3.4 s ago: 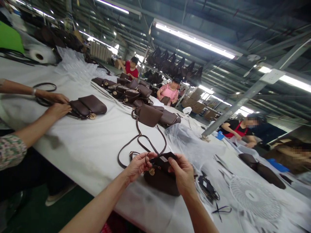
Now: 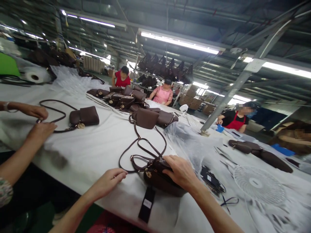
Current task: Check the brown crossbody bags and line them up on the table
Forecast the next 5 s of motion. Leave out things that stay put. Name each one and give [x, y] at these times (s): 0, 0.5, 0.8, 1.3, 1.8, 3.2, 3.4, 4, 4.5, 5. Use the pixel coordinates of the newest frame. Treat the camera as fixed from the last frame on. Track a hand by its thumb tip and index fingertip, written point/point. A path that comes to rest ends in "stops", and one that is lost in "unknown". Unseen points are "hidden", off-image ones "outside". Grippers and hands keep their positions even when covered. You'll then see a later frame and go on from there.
brown crossbody bag with gold charm: [165, 178] [167, 181] [166, 180] [167, 179] [177, 177] [165, 174] [162, 172] [161, 172] [161, 172] [160, 174]
left hand: [127, 175]/[128, 177] [145, 154]/[144, 155] [146, 153]/[147, 155] [147, 151]/[149, 150] [188, 124]/[188, 120] [157, 139]/[157, 137] [146, 116]/[146, 121] [152, 113]/[152, 116] [168, 134]/[161, 132] [160, 114]/[156, 124]
right hand: [165, 169]/[164, 162] [164, 174]/[164, 166] [166, 173]/[164, 166] [166, 175]/[164, 162] [184, 129]/[181, 126] [290, 160]/[271, 159] unknown

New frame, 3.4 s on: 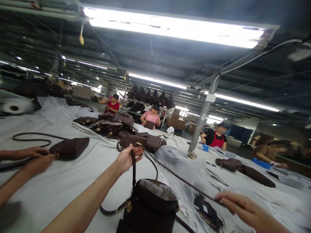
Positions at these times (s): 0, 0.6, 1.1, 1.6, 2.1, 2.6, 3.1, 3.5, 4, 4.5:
brown crossbody bag with gold charm: [153, 208] [151, 209] [150, 208] [150, 212] [152, 210] [152, 209] [155, 206] [156, 206] stops
white paper strip: hidden hidden hidden hidden hidden hidden hidden hidden [188, 208] [196, 220]
left hand: [134, 144]/[134, 150] [139, 142]/[140, 144] [154, 162]/[149, 160] [147, 142]/[144, 152] [161, 161]/[158, 153] [151, 174]/[161, 157] [159, 174]/[167, 163] [156, 166]/[151, 167] [156, 167]/[151, 168] [157, 164]/[153, 166]

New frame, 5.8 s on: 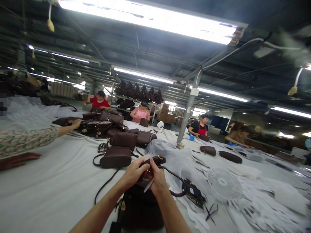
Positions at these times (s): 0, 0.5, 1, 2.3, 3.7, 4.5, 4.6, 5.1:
brown crossbody bag with gold charm: [142, 208] [143, 207] [143, 210] [145, 207] [146, 206] [145, 206] [145, 207] [146, 203]
white paper strip: [149, 185] [149, 181] [150, 177] [158, 160] [152, 166] [151, 164] [151, 164] [147, 162]
left hand: [149, 165]/[152, 156] [148, 160]/[153, 157] [149, 161]/[152, 155] [149, 163]/[154, 165] [148, 164]/[150, 167] [146, 163]/[147, 165] [146, 164]/[148, 166] [144, 162]/[147, 164]
right hand: [150, 158]/[148, 161] [149, 157]/[151, 164] [147, 157]/[149, 164] [157, 160]/[155, 163] [150, 164]/[152, 167] [150, 163]/[152, 160] [149, 163]/[151, 160] [147, 160]/[148, 163]

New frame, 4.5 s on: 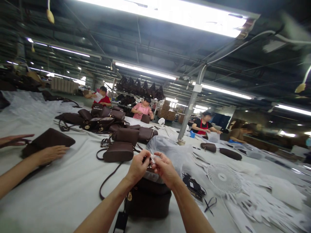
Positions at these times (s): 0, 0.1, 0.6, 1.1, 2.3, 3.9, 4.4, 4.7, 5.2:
brown crossbody bag with gold charm: [148, 197] [148, 198] [149, 195] [148, 192] [153, 192] [149, 196] [146, 190] [148, 189] [152, 199]
white paper strip: [154, 159] [153, 159] [150, 156] [150, 152] [157, 159] hidden hidden hidden hidden
left hand: [149, 158]/[150, 159] [149, 158]/[150, 161] [147, 157]/[149, 158] [147, 157]/[148, 161] [154, 181]/[158, 176] [161, 200]/[163, 201] [152, 208]/[156, 210] [152, 193]/[153, 198] [154, 206]/[151, 198]
right hand: [153, 158]/[155, 155] [152, 158]/[154, 155] [150, 154]/[150, 158] [156, 146]/[158, 154] [156, 165]/[152, 155] unknown

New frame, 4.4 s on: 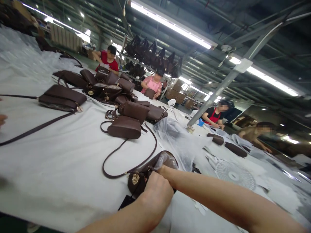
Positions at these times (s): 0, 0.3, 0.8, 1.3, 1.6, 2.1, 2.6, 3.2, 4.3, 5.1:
brown crossbody bag with gold charm: [153, 176] [156, 176] [164, 197] [171, 203] [171, 203] [173, 199] [168, 194] [184, 203] [178, 202] hidden
left hand: [159, 197]/[162, 200] [162, 184]/[162, 189] [166, 205]/[162, 194] [169, 179]/[178, 186] [169, 176]/[173, 174] [164, 167]/[167, 170] [167, 167]/[167, 169] [188, 194]/[190, 192] [187, 192]/[190, 188] unknown

